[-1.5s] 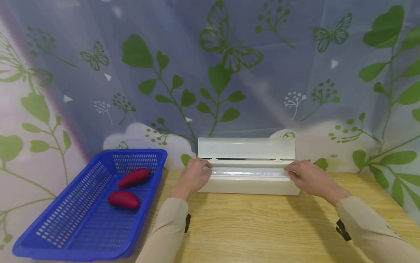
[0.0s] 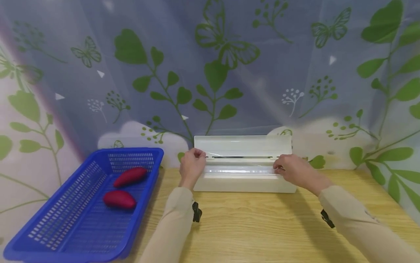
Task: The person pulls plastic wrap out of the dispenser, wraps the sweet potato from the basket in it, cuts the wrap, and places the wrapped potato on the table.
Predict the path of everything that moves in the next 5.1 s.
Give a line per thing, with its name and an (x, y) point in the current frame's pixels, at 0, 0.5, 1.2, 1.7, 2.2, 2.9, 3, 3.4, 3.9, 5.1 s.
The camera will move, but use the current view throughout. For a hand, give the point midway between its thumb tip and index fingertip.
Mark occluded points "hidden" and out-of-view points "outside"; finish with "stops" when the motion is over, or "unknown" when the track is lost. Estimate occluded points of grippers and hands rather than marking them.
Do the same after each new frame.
clear plastic wrap: (240, 166) (237, 165) (237, 165) (237, 164) (240, 163) (239, 164) (239, 164) (242, 163) (243, 163) (244, 156)
right hand: (271, 169) (268, 170) (267, 170) (272, 164) (272, 157) (273, 157) (271, 160) (277, 161) (279, 155) (281, 144)

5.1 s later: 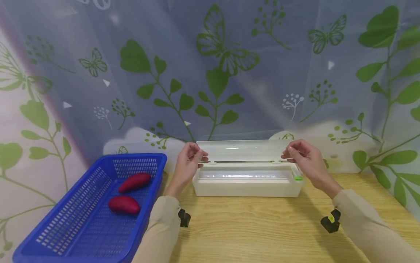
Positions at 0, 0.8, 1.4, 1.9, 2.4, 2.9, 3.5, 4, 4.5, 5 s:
clear plastic wrap: (245, 160) (245, 157) (245, 154) (246, 152) (245, 150) (245, 148) (246, 148) (247, 149) (248, 151) (250, 159)
left hand: (202, 150) (200, 145) (199, 141) (198, 137) (197, 134) (196, 132) (195, 132) (193, 135) (192, 136) (190, 145)
right hand: (283, 148) (285, 143) (287, 139) (288, 135) (291, 132) (294, 130) (298, 131) (302, 134) (306, 137) (312, 148)

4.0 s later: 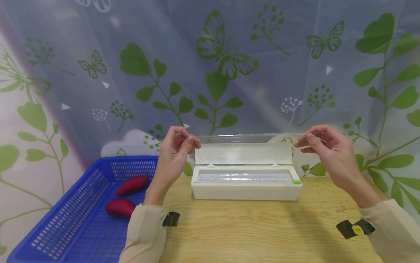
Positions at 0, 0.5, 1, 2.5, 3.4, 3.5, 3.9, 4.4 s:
clear plastic wrap: (246, 152) (247, 154) (249, 161) (250, 195) (251, 221) (250, 222) (250, 224) (250, 227)
left hand: (192, 138) (192, 139) (190, 148) (205, 185) (211, 239) (209, 243) (207, 244) (207, 252)
right hand: (300, 138) (305, 140) (311, 152) (304, 194) (300, 239) (299, 242) (302, 244) (304, 252)

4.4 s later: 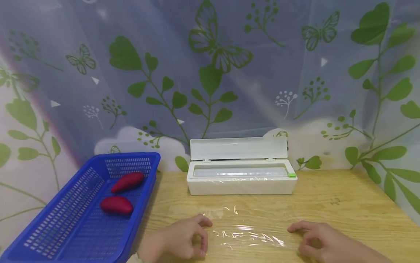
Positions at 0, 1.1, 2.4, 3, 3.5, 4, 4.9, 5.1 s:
purple-red sweet potato: (128, 182) (128, 182) (128, 182) (128, 182) (132, 181) (131, 181) (127, 174) (127, 171)
left hand: (203, 248) (201, 208) (151, 159) (145, 169) (141, 178) (139, 180) (138, 173) (138, 170)
right hand: (298, 245) (281, 227) stops

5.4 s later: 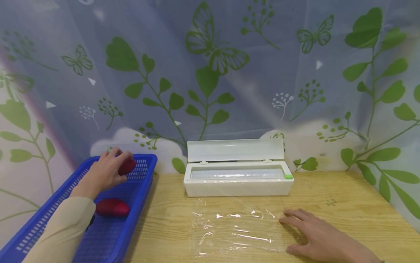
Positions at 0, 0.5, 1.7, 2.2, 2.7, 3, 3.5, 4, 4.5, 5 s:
purple-red sweet potato: (123, 167) (126, 164) (148, 163) (158, 166) (174, 170) (187, 175) (208, 186) (233, 198) (243, 206) (243, 211)
left hand: (135, 166) (137, 161) (158, 161) (168, 163) (183, 168) (194, 172) (215, 183) (237, 194) (246, 203) (247, 207)

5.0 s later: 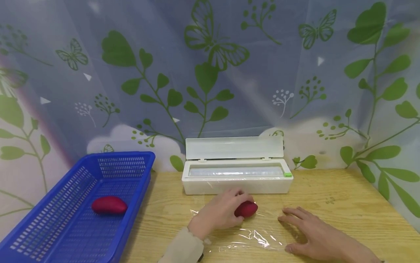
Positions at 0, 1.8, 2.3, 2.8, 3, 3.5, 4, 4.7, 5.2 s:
clear plastic wrap: (243, 229) (238, 225) (240, 224) (240, 223) (240, 219) (241, 215) (240, 208) (239, 201) (238, 202)
purple-red sweet potato: (242, 210) (237, 212) (237, 212) (237, 212) (240, 226) (235, 209) stops
left hand: (246, 206) (196, 241) (199, 227) (198, 225) (197, 227) (198, 215) (197, 198) (197, 191) (195, 191)

